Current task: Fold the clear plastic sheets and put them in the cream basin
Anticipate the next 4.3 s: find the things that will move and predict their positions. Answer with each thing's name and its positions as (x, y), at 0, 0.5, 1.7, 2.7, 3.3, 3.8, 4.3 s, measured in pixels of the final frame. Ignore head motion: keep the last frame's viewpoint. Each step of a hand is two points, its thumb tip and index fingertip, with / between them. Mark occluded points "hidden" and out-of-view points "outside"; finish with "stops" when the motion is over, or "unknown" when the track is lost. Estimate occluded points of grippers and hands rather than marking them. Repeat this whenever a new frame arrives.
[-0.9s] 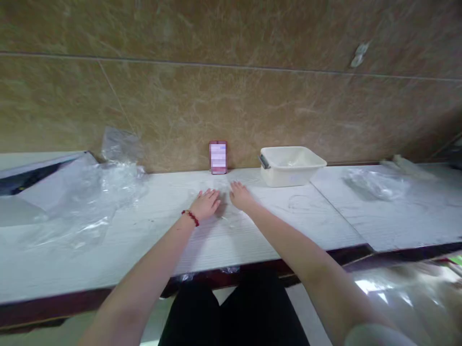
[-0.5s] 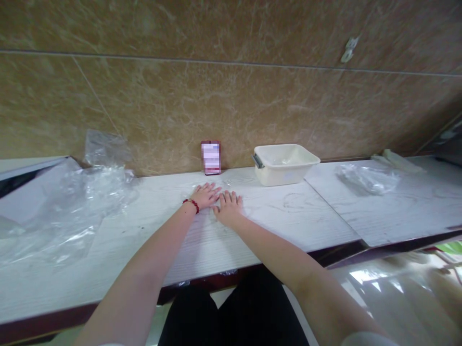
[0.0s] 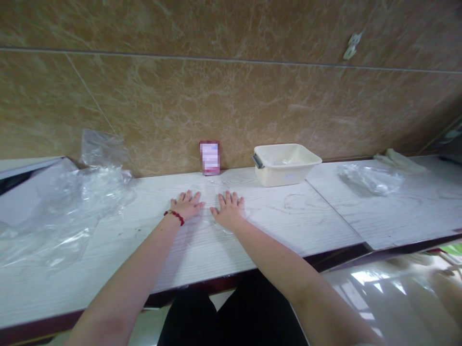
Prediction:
left hand: (203, 201)/(199, 191) (176, 196)/(169, 194) (183, 190)/(180, 186) (193, 198)/(186, 192) (192, 192)/(191, 192) (201, 198)/(198, 189) (187, 198)/(188, 195)

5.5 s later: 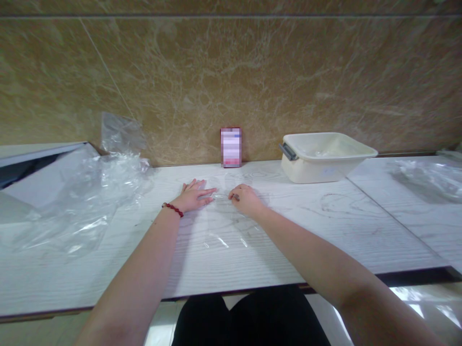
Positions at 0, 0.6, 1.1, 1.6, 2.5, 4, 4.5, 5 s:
clear plastic sheet: (227, 210) (226, 210) (226, 210) (227, 210) hidden (231, 208) (232, 208) (238, 207)
right hand: (234, 198)/(228, 199) (235, 195)/(228, 192) (224, 207)/(229, 193) (224, 206)/(228, 193) unknown

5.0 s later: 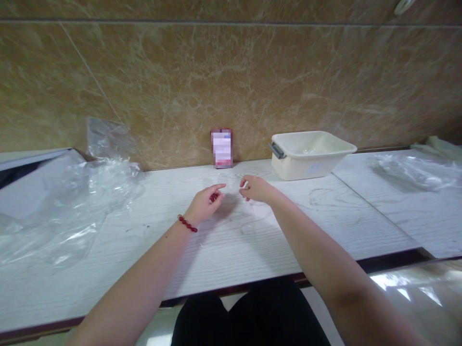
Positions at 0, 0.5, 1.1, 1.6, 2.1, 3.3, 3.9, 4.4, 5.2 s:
clear plastic sheet: (230, 206) (231, 207) (232, 207) (232, 207) (232, 207) (232, 207) (232, 207) (228, 206) (226, 214)
left hand: (224, 196)/(226, 187) (230, 197)/(231, 189) (229, 202)/(232, 197) (231, 205)/(233, 199) (229, 206)/(232, 200) (226, 208)/(232, 201) (226, 208)/(231, 201) (207, 190)/(210, 189) (189, 253)/(200, 238)
right hand: (241, 192)/(240, 187) (235, 190)/(238, 189) (246, 194)/(246, 192) (250, 209)/(243, 199) (252, 214)/(244, 200) (255, 219)/(245, 200) (255, 212)/(247, 197) (253, 189)/(250, 189) (262, 245)/(255, 239)

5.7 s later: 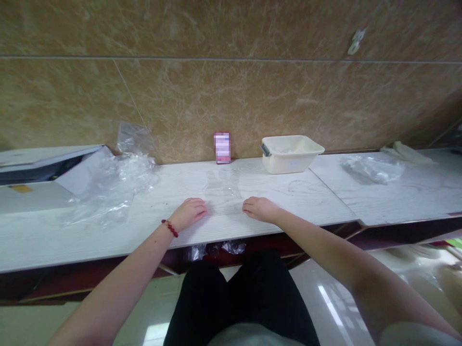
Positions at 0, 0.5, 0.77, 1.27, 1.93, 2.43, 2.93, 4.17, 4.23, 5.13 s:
left hand: (206, 213)/(208, 214) (207, 212)/(208, 211) (209, 220)/(211, 210) (210, 214)/(210, 215) (210, 195)/(210, 197) (208, 192)/(206, 195) unknown
right hand: (246, 211)/(244, 211) (247, 217)/(239, 202) (243, 211)/(236, 209) (243, 206)/(241, 210) (234, 188)/(235, 189) (233, 188)/(235, 187) (235, 187)/(235, 185) (232, 192)/(231, 187) (232, 195)/(231, 188) (243, 183)/(240, 176)

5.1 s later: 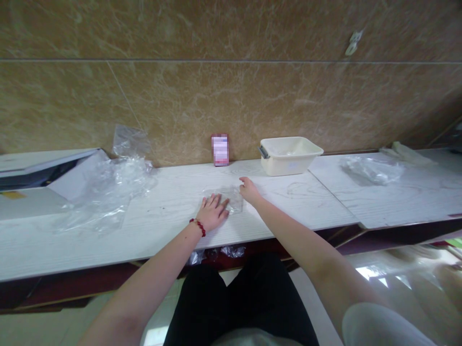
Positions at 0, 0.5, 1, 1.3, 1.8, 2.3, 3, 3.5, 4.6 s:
clear plastic sheet: (223, 200) (222, 201) (222, 200) (221, 200) (220, 201) (223, 201) (223, 201) (223, 203) (221, 187)
left hand: (227, 212)/(228, 200) (225, 211)/(224, 200) (222, 199)/(223, 192) (220, 202)/(217, 192) (215, 201)/(210, 191) (226, 207)/(224, 196) (227, 207)/(221, 194) (228, 210)/(231, 199) (215, 185)/(220, 179)
right hand: (241, 186)/(239, 179) (225, 201)/(222, 190) (224, 199)/(223, 190) (224, 199)/(224, 189) (226, 200)/(228, 189) (228, 200)/(228, 189) (242, 213)/(240, 214) (241, 203)/(238, 203) (231, 186)/(230, 185)

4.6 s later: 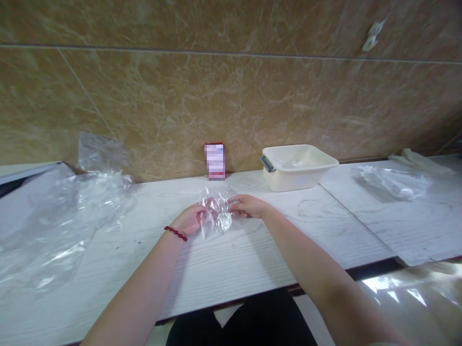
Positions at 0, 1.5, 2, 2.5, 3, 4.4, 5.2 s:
clear plastic sheet: (216, 210) (220, 208) (220, 200) stops
left hand: (209, 207)/(215, 200) (208, 202)/(210, 205) (210, 205)/(206, 197) (210, 205)/(205, 196) (210, 208)/(207, 196) (211, 213)/(210, 192) (210, 208)/(207, 189)
right hand: (229, 209)/(227, 207) (234, 199)/(235, 201) (231, 197)/(235, 193) (227, 206)/(228, 203) (229, 200)/(233, 196) (231, 199)/(231, 186) (231, 196)/(231, 198)

